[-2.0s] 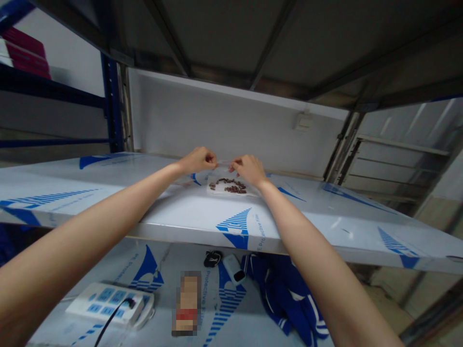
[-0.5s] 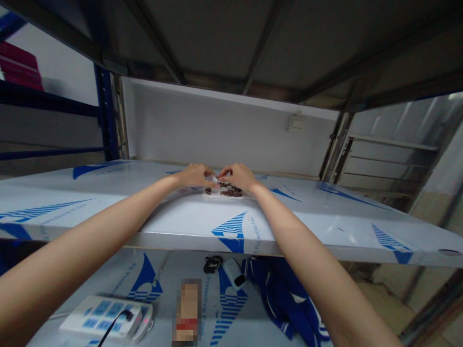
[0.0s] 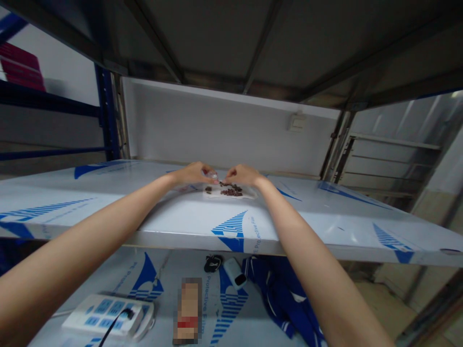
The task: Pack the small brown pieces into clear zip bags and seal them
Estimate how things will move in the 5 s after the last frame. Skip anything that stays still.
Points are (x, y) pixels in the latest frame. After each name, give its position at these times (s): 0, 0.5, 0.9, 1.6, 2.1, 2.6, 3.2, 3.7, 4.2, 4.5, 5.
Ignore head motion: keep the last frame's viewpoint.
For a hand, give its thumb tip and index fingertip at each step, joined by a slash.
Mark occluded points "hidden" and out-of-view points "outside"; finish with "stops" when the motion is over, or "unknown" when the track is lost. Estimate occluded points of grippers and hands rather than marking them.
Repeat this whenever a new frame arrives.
clear zip bag: (211, 179) (210, 179) (212, 177) (212, 178) (209, 180) (210, 179) (205, 181) (208, 177) (214, 174) (216, 170) (217, 171)
left hand: (219, 182)/(217, 176) (219, 185)/(217, 180) (220, 182)/(219, 179) (220, 183)/(219, 180) (219, 182)/(217, 177) (219, 183)/(219, 179) (218, 180)/(218, 178) (221, 175)/(220, 171) (217, 156)/(215, 160) (214, 153)/(212, 157) (217, 156)/(213, 158)
right hand: (224, 181)/(225, 182) (221, 181)/(221, 178) (221, 169)/(222, 175) (218, 173)/(219, 175) (228, 189)/(228, 191) (218, 174)/(215, 171) (228, 191)/(227, 189) (218, 162)/(216, 172) (220, 158)/(218, 161) (223, 156)/(222, 150) (223, 158)/(221, 154)

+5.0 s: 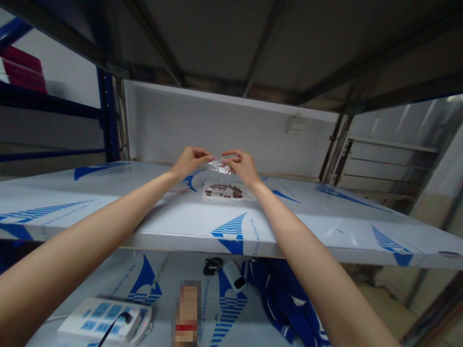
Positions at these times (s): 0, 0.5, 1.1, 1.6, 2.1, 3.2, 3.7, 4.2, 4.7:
clear zip bag: (217, 173) (217, 176) (214, 179) (190, 156) hidden hidden hidden hidden hidden
clear zip bag: hidden hidden hidden hidden hidden (213, 171) (215, 165) (214, 161) (212, 167)
left hand: (217, 158)/(214, 161) (213, 160)/(212, 163) (218, 164)/(215, 167) (192, 146)/(195, 148) unknown
right hand: (223, 161)/(221, 156) (222, 163)/(223, 165) (219, 164)/(218, 166) (248, 172)/(250, 167) (252, 172)/(252, 172) (211, 166)/(210, 167) (223, 162)/(223, 164) (219, 160)/(216, 163) (225, 174)/(223, 177)

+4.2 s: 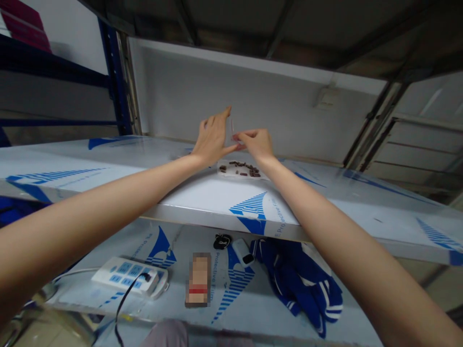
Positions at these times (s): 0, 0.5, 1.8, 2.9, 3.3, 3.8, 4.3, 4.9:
clear zip bag: (230, 133) (227, 140) (224, 160) (221, 161) (223, 161) (222, 162) stops
left hand: (243, 144)/(232, 110) (235, 142)/(230, 127) (239, 157)/(235, 156) stops
right hand: (237, 132)/(232, 136) (242, 149)/(239, 153) (252, 175)/(246, 174) (251, 171)/(253, 171) (237, 146)/(238, 154) (238, 169)/(236, 167) (235, 145)/(234, 147) (245, 157)/(242, 158)

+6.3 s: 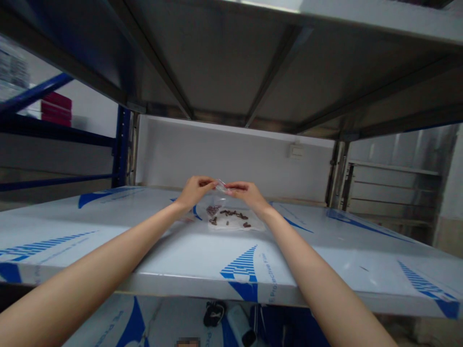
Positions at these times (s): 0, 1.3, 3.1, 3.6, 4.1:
clear zip bag: (218, 200) (222, 208) (181, 211) stops
left hand: (220, 182)/(219, 187) (225, 193)/(223, 195) (193, 189)/(187, 191) unknown

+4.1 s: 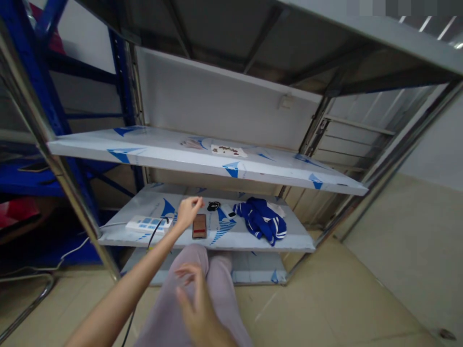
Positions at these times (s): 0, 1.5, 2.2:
left hand: (202, 197)/(204, 206) (233, 200)/(234, 206) (247, 205)/(245, 211)
right hand: (179, 286)/(181, 266) (190, 300)/(174, 294) (188, 319)/(172, 329)

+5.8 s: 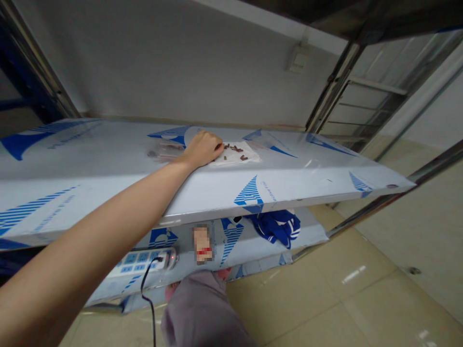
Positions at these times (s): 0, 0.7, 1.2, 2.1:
left hand: (222, 144)/(217, 150) (221, 143)/(216, 149) (223, 143)/(217, 150) (225, 133)/(223, 140)

